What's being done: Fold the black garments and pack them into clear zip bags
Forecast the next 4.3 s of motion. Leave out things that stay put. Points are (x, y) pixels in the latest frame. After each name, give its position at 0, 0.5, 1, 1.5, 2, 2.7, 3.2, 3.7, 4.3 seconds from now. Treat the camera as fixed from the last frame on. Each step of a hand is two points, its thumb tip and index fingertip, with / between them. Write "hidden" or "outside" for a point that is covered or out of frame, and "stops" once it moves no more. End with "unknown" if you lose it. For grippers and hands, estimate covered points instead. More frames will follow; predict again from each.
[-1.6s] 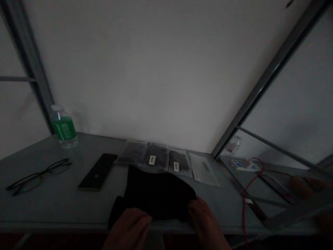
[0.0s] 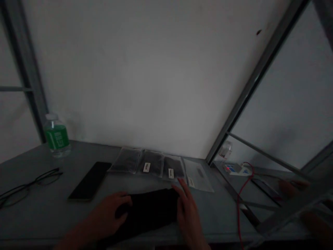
black garment: (147, 212) (146, 215) (133, 208) (139, 203) (139, 207) (141, 203) stops
left hand: (122, 212)/(132, 206) (114, 206)/(104, 205) (104, 195)/(103, 190) (128, 218)/(124, 198) (113, 231)/(129, 203) (121, 207)/(134, 191) (125, 218)/(137, 192) (122, 230)/(133, 194) (115, 220)/(131, 195)
right hand: (177, 200)/(170, 186) (155, 211)/(158, 193) (137, 210)/(142, 194) (137, 206)/(138, 199) (142, 205)/(143, 190) (141, 202)/(138, 192) (139, 204)/(138, 193) (134, 209)/(137, 188) (141, 207)/(137, 191)

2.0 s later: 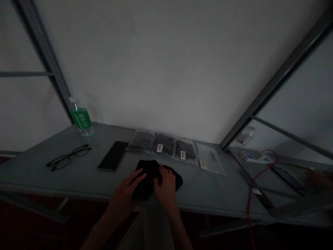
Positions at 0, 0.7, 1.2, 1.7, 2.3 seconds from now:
left hand: (134, 192)/(146, 173) (140, 176)/(150, 164) (143, 184)/(152, 166) (141, 192)/(149, 166) (135, 184)/(147, 168)
right hand: (157, 176)/(158, 165) (156, 174)/(153, 166) (154, 175)/(153, 167) (150, 178)/(153, 162) (156, 177)/(152, 165)

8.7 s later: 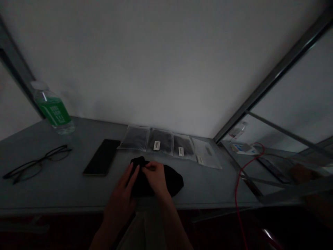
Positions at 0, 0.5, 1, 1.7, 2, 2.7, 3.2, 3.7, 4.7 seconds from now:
left hand: (128, 194)/(139, 167) (133, 195)/(143, 171) (138, 188)/(144, 170) (135, 189)/(143, 173) (136, 190)/(146, 175) (147, 192)/(155, 178) (147, 194)/(150, 171) (131, 181)/(128, 175) (141, 170)/(134, 168)
right hand: (143, 167)/(143, 170) (140, 167)/(141, 175) (144, 165)/(146, 166) (143, 179)/(142, 178) (148, 182)/(142, 180) (157, 177)/(154, 173) (150, 179)/(149, 165) (140, 180)/(145, 164) (147, 196)/(152, 168)

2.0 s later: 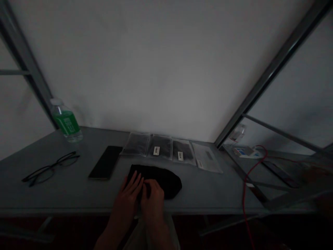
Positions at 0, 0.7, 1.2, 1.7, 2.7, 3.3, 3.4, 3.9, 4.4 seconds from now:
black garment: (154, 181) (155, 180) (156, 181) (155, 183) (153, 184) (148, 185) (146, 186) (158, 183) (158, 185)
left hand: (136, 194)/(145, 179) (145, 195)/(152, 181) (146, 198)/(148, 174) (131, 184)/(128, 179) (141, 174)/(134, 173) (140, 192)/(133, 187) (142, 193)/(133, 185) (149, 200)/(163, 185) (157, 195)/(167, 187)
right hand: (147, 186)/(142, 184) (155, 180)/(152, 177) (149, 182)/(148, 169) (140, 184)/(144, 168) (145, 198)/(150, 172) (144, 189)/(146, 173) (145, 186)/(143, 172) (168, 169)/(160, 170) (169, 173)/(167, 169)

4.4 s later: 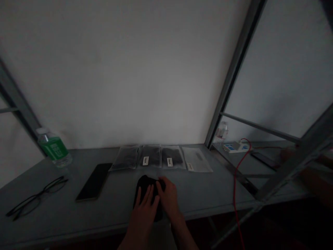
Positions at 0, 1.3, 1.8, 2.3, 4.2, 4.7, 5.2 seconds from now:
black garment: (149, 196) (147, 195) (154, 188) (182, 167) (134, 233) (175, 199) hidden
clear zip bag: (197, 159) (197, 159) (197, 159) (197, 159) (140, 174) (151, 177) (139, 188)
left hand: (148, 207)/(158, 197) (147, 182)/(134, 181) (154, 176)/(149, 170) (170, 153)/(172, 151) unknown
right hand: (158, 181)/(157, 178) (153, 186)/(158, 176) (156, 181)/(161, 169) (179, 168)/(180, 159) (138, 243)/(132, 218) (157, 206)/(158, 186) unknown

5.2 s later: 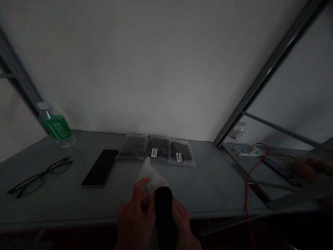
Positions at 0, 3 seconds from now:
clear zip bag: (149, 184) (156, 193)
left hand: (154, 192)/(151, 183) (158, 183)/(146, 172)

